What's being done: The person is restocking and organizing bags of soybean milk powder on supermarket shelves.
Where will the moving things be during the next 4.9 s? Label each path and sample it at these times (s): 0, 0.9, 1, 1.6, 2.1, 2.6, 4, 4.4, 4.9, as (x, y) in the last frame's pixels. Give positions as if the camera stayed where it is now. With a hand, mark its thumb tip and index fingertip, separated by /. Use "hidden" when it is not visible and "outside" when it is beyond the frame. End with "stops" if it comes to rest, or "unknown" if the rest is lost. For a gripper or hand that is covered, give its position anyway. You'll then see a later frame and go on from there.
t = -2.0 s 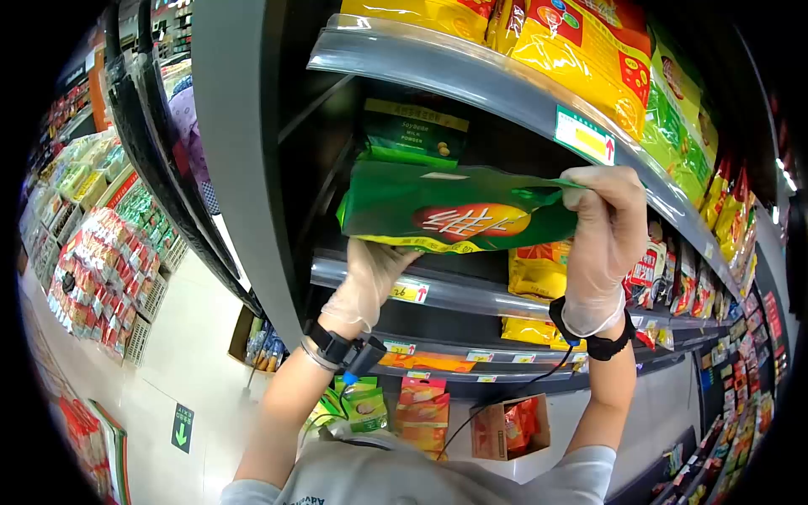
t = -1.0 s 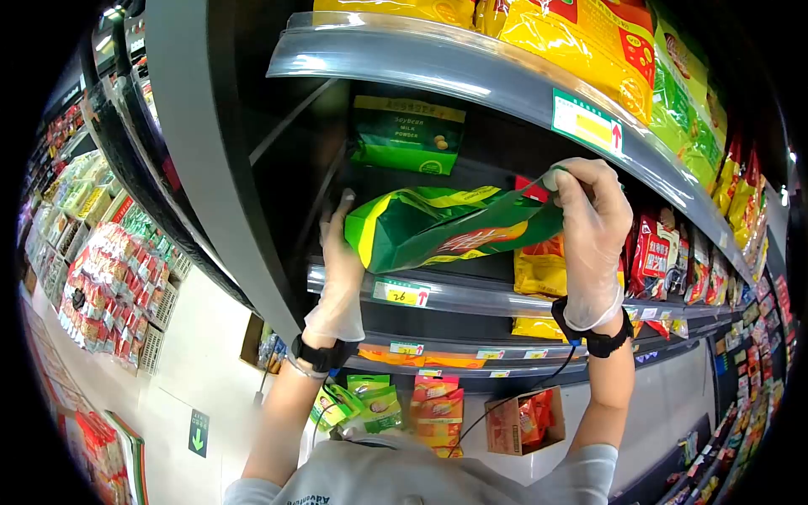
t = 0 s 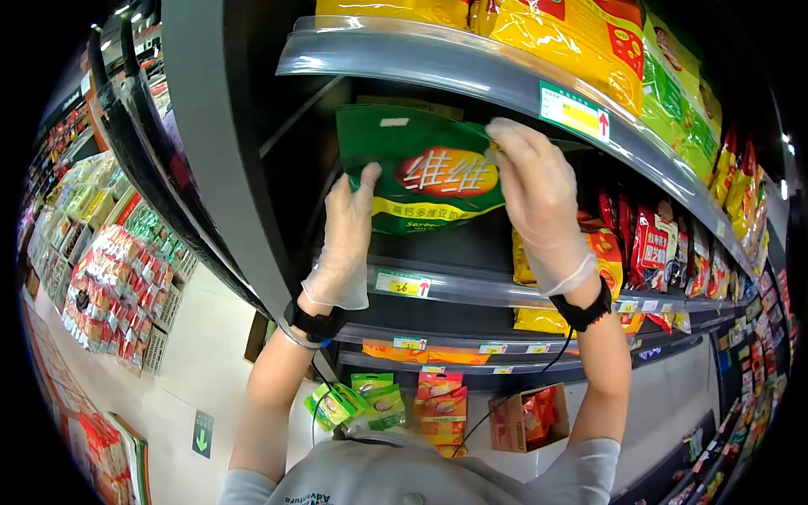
green soybean milk powder bag: (423, 174) (409, 148) (407, 148) (409, 160) (414, 149) (417, 150) (411, 148) stops
left hand: (376, 167)/(377, 170) (370, 149)/(362, 149) (368, 150)/(362, 151) (364, 116)/(372, 130) (374, 124)/(359, 105) (371, 110)/(359, 108) (441, 279)/(437, 232) (444, 295)/(431, 240) (412, 320)/(416, 290)
right hand: (500, 152)/(496, 122) (443, 188)/(457, 181) (441, 191)/(450, 185) (443, 142)/(453, 151) (457, 131)/(460, 127) (448, 143)/(458, 134) (465, 285)/(481, 248) (461, 293)/(483, 258) (502, 359)/(513, 335)

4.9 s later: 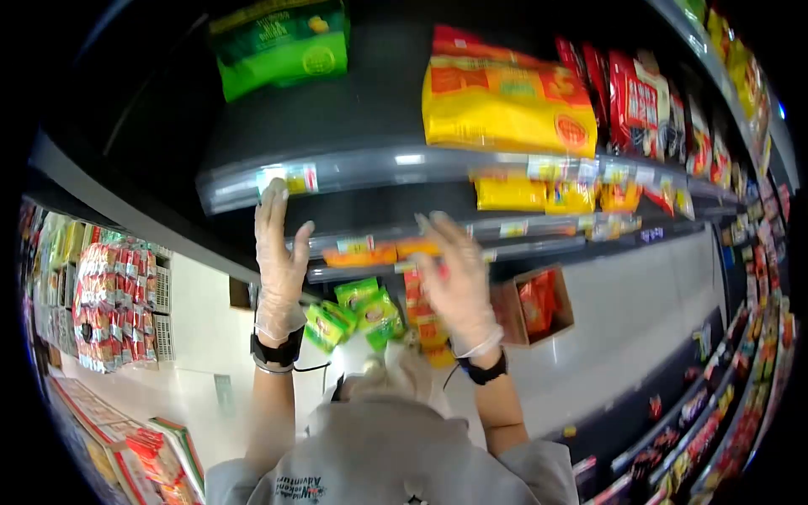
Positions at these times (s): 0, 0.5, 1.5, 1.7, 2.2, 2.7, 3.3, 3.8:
red and yellow soybean milk powder bag: (508, 95) (508, 95) (508, 95) (508, 95) (508, 95) (517, 99) (515, 97) (512, 120)
left hand: (301, 223)/(286, 187) (292, 323)/(290, 324) (407, 355)/(403, 379) (407, 319)/(400, 339) (411, 255)/(406, 281) (513, 161)/(522, 118) (512, 154)/(524, 139) (525, 220)/(535, 199)
right hand: (421, 254)/(430, 219) (531, 407)/(528, 418) (623, 319)/(612, 329) (618, 303)/(610, 319) (616, 238)/(606, 246) (618, 173)/(610, 181) (602, 205)/(590, 207) (595, 170)/(574, 171)

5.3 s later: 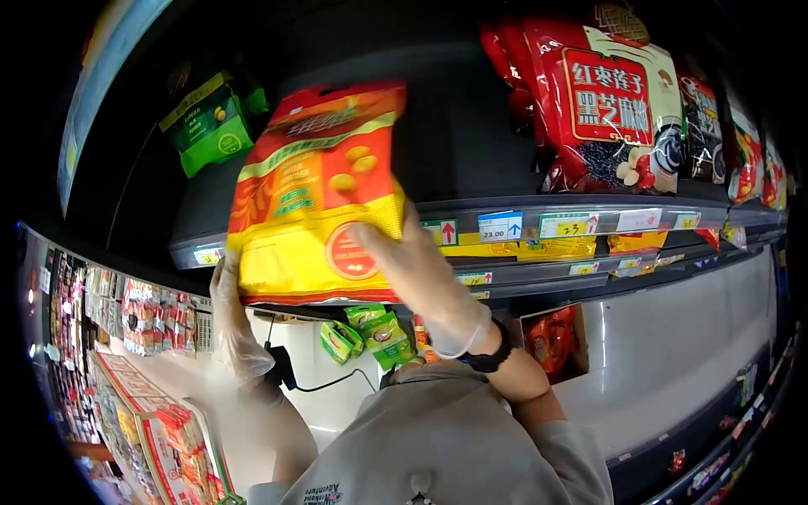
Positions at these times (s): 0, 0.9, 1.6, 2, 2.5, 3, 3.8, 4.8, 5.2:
red and yellow soybean milk powder bag: (318, 192) (287, 198) (293, 201) (304, 198) (297, 192) (372, 255) (391, 250) (391, 356) (401, 429)
left hand: (229, 246)/(245, 244) (226, 264)/(238, 254) (231, 273)/(237, 257) (242, 299)/(221, 269) (170, 261)/(193, 254) (269, 369)/(269, 349) (284, 352)/(300, 331) (317, 449)/(309, 439) (321, 497)/(320, 491)
right hand: (353, 224)/(373, 186) (320, 247)/(353, 222) (319, 242)/(346, 217) (327, 225)/(345, 207) (294, 210)/(302, 196) (392, 359)/(393, 349) (377, 350)/(389, 334) (427, 417)/(437, 398) (421, 458)/(431, 449)

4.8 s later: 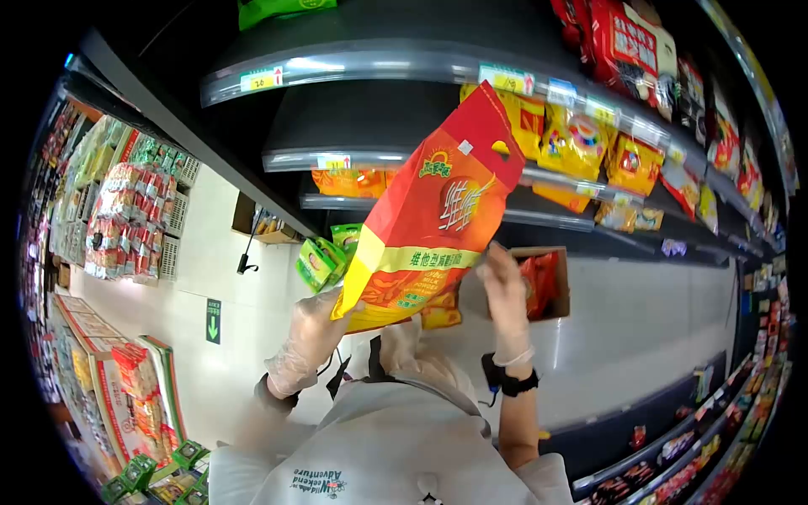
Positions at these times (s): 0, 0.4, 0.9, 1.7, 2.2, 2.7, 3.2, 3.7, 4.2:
red and yellow soybean milk powder bag: (429, 221) (433, 347) (306, 327) (302, 281) (349, 280) (331, 281) (320, 287) (317, 294) (313, 291)
left hand: (358, 302)/(348, 291) (344, 393)/(344, 382) (264, 368)/(262, 357) (271, 304)/(273, 292) (323, 299)/(319, 281) (301, 279)/(314, 278) (290, 283)/(299, 281) (299, 292)/(308, 294) (293, 283)/(300, 283)
right hand: (485, 266)/(495, 245) (511, 281)/(539, 245) (360, 286)/(369, 268) (311, 254)/(319, 245) (314, 274)/(319, 259) (290, 278)/(292, 266) (273, 279)/(284, 266) (253, 287)/(263, 274) (261, 266)/(269, 261)

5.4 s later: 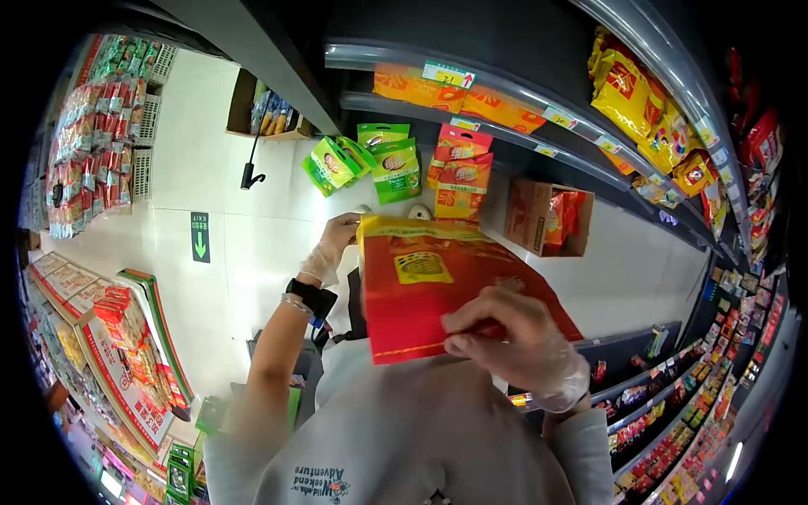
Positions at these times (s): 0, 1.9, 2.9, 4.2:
red and yellow soybean milk powder bag: (448, 280) (623, 178) (433, 233) (479, 25)
left hand: (362, 223)/(367, 217) (438, 252)/(460, 212) (332, 261)/(338, 239) outside/(418, 15)

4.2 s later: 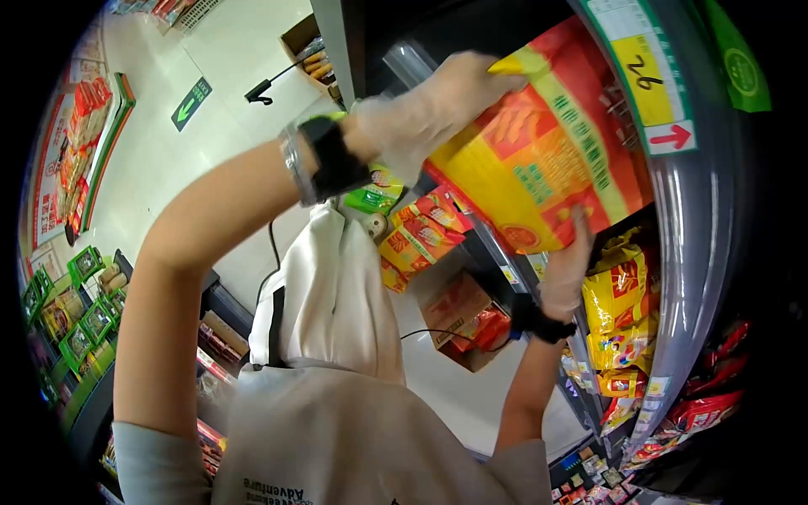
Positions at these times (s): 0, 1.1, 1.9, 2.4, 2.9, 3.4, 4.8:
red and yellow soybean milk powder bag: (549, 145) (585, 65) (603, 56) (609, 38) (608, 39) (616, 44) (610, 40)
left hand: (524, 80)/(505, 88) (544, 50)/(526, 14) (544, 3)/(544, 6) (545, 71)/(544, 35) unknown
right hand: (555, 216)/(571, 196) (606, 101)/(620, 103) (620, 97)/(622, 94) (620, 95)/(626, 99) (567, 67)/(570, 32) (618, 66)/(621, 54) (664, 48)/(666, 37)

